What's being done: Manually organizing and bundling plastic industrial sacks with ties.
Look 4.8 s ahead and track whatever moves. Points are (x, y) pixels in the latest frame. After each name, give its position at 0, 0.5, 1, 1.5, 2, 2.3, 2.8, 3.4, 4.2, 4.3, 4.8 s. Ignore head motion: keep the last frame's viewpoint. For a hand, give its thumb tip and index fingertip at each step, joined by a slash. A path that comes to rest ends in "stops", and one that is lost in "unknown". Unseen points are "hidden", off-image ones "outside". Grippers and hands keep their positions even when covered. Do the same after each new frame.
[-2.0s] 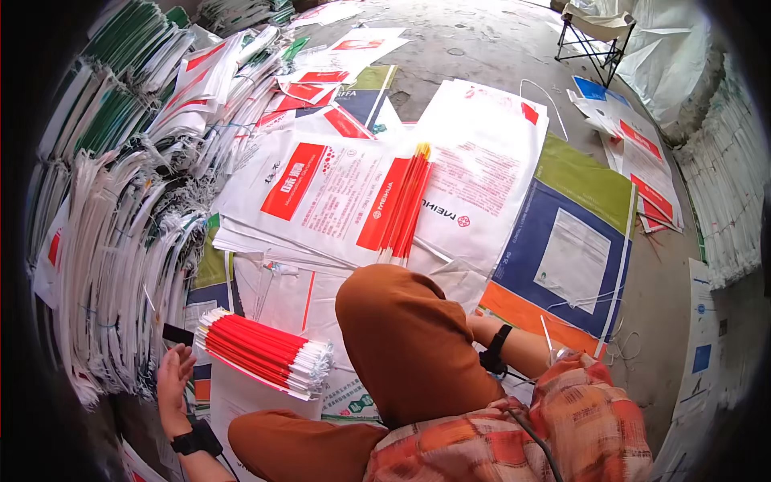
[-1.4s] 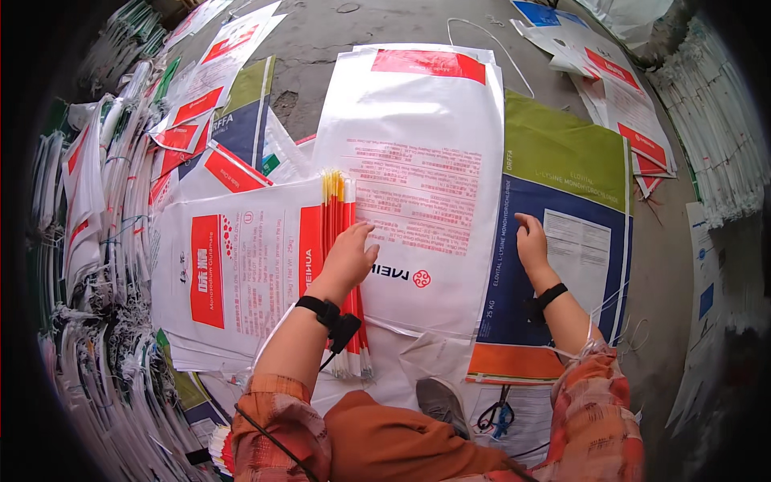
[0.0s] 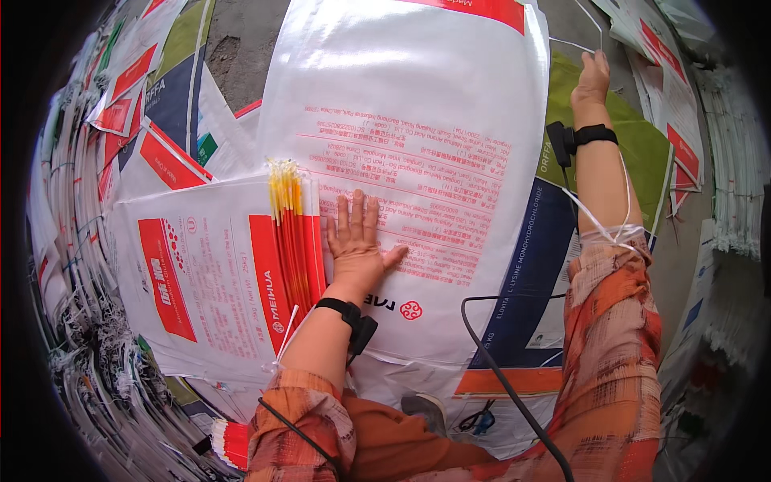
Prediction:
white plastic tie strip: (594, 51) (412, 292) (316, 472) outside outside outside outside stops
left hand: (402, 250)/(370, 198) (377, 258)/(384, 236) outside outside outside outside outside outside outside outside outside
right hand: (583, 52)/(592, 47) (413, 395)/(391, 383) outside/(344, 481) outside outside outside outside outside outside outside outside

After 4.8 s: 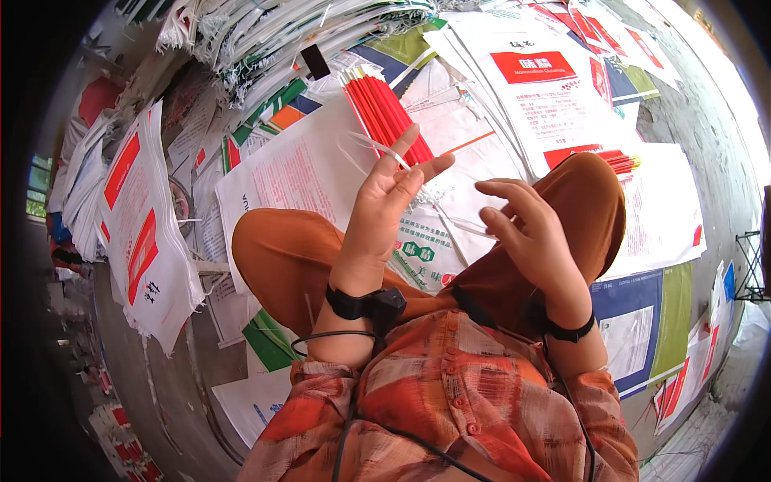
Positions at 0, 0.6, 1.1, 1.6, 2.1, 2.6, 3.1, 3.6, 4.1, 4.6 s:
white plastic tie strip: (434, 202) (425, 204) (435, 179) (441, 213) (439, 218) (426, 205) (416, 190) (424, 186) (453, 197) (433, 210)
left hand: (414, 167)/(418, 133) (396, 165)/(392, 139) (450, 212)/(429, 154) (431, 190)/(443, 178) (417, 182)/(424, 171) (411, 181)/(415, 173) (423, 185)/(422, 177) (435, 194)/(439, 180) (442, 213)/(451, 210) (429, 199)/(441, 190)
right hand: (483, 217)/(483, 193) (441, 233)/(444, 239) (444, 197)/(453, 190) (444, 204)/(447, 212) (439, 212)/(442, 223) (437, 209)/(441, 209) (433, 217)/(436, 219) (433, 202)/(429, 210) (458, 182)/(446, 191) (427, 231)/(430, 231)

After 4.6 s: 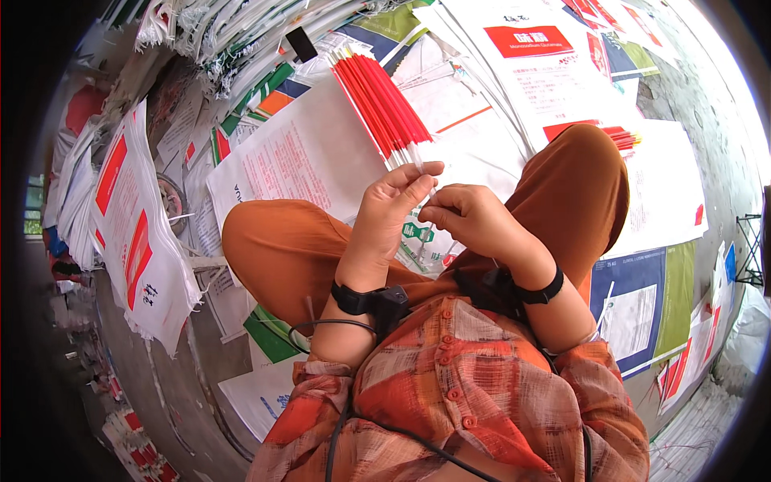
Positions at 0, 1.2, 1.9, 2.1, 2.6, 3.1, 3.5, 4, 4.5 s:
left hand: (427, 179)/(438, 168) (427, 178)/(424, 170) (434, 185)/(433, 169) (436, 186)/(433, 168) (433, 183)/(433, 174) (436, 200)/(436, 192) (428, 179)/(433, 173) (427, 176)/(423, 170) (432, 183)/(428, 175)
right hand: (426, 213)/(429, 212) (437, 183)/(443, 187) (444, 182)/(446, 183) (442, 180)/(442, 180) (441, 182)/(442, 187) (440, 193)/(441, 205) (439, 186)/(441, 194) stops

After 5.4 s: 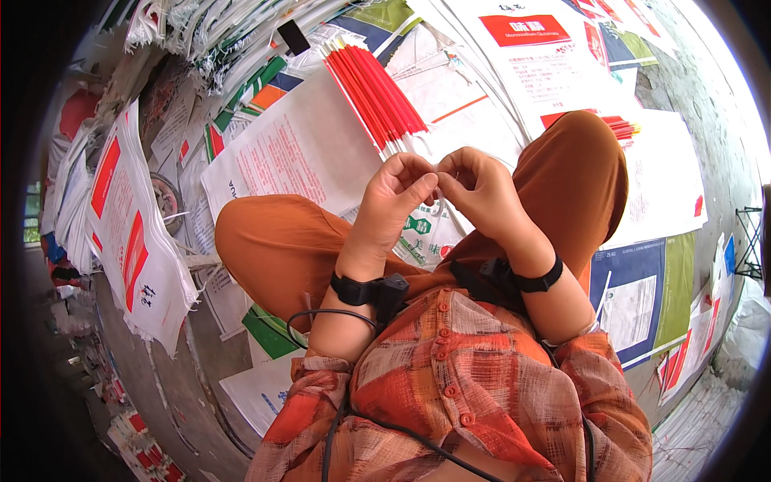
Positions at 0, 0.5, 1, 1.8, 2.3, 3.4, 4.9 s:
white plastic tie strip: (437, 187) (433, 167) (422, 173) (431, 169) (426, 178) (432, 168) (433, 192)
left hand: (430, 175)/(429, 168) (428, 171)/(430, 164) (406, 161)/(412, 159) (424, 170)/(424, 170) (422, 168)/(423, 168) (433, 172)/(432, 158) (426, 174)/(426, 161)
right hand: (439, 180)/(441, 176) (441, 172)/(444, 170) (434, 181)/(423, 168) (436, 172)/(437, 168) (430, 179)/(435, 176) (444, 166)/(448, 162) (439, 183)/(446, 182)

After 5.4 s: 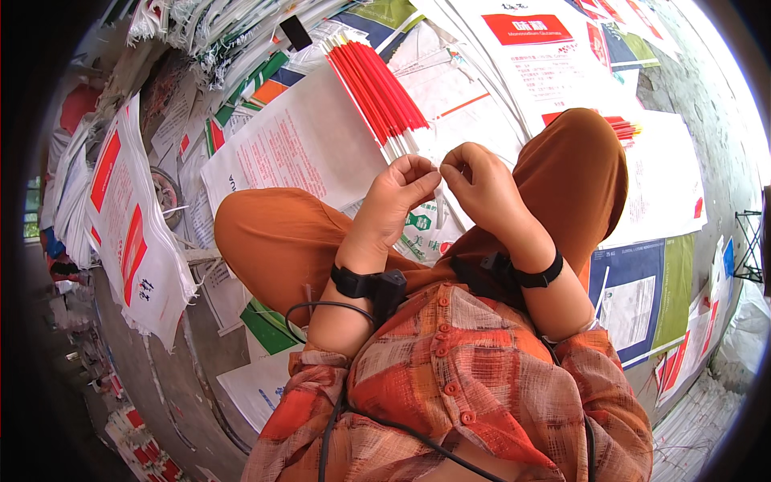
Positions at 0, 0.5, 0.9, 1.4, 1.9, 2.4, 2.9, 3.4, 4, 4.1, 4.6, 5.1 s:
white plastic tie strip: (438, 187) (438, 183) (440, 178) (429, 168) (436, 173) (431, 172) (434, 173) (435, 172) (442, 184) (444, 187) (438, 179) (431, 176)
left hand: (432, 172)/(435, 169) (436, 174)/(431, 168) (438, 178)/(435, 171) (425, 163)/(425, 162) (426, 170)/(429, 162) (426, 169)/(426, 159) (432, 175)/(428, 151) (433, 178)/(429, 154) (434, 176)/(433, 157) (436, 177)/(434, 161) (428, 172)/(422, 160) (420, 163)/(423, 162)
right hand: (447, 171)/(452, 170) (448, 174)/(453, 172) (443, 163)/(445, 163) (439, 190)/(420, 192) (514, 457)/(450, 480) (442, 188)/(450, 210) (432, 166)/(437, 167) (434, 165)/(439, 171) (431, 162)/(445, 171) (431, 161)/(444, 168) (441, 148)/(436, 166) (432, 169)/(437, 169)

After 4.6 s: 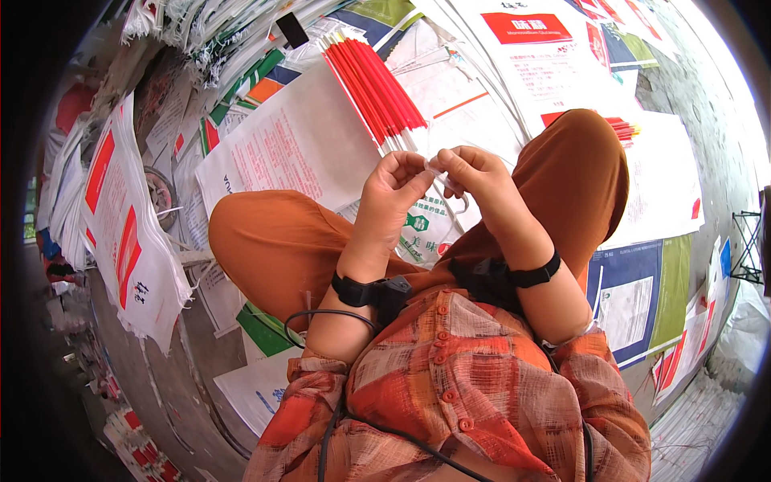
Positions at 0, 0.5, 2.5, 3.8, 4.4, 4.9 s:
white plastic tie strip: (438, 181) (431, 177) (434, 178) (428, 178) (431, 169) (414, 165)
left hand: (429, 173)/(422, 161) (420, 164)/(423, 163) (413, 159)/(420, 156) (395, 154)/(408, 155) (379, 153)/(386, 146) (358, 147)/(363, 139)
right hand: (442, 149)/(436, 167) (432, 170)/(437, 170) unknown

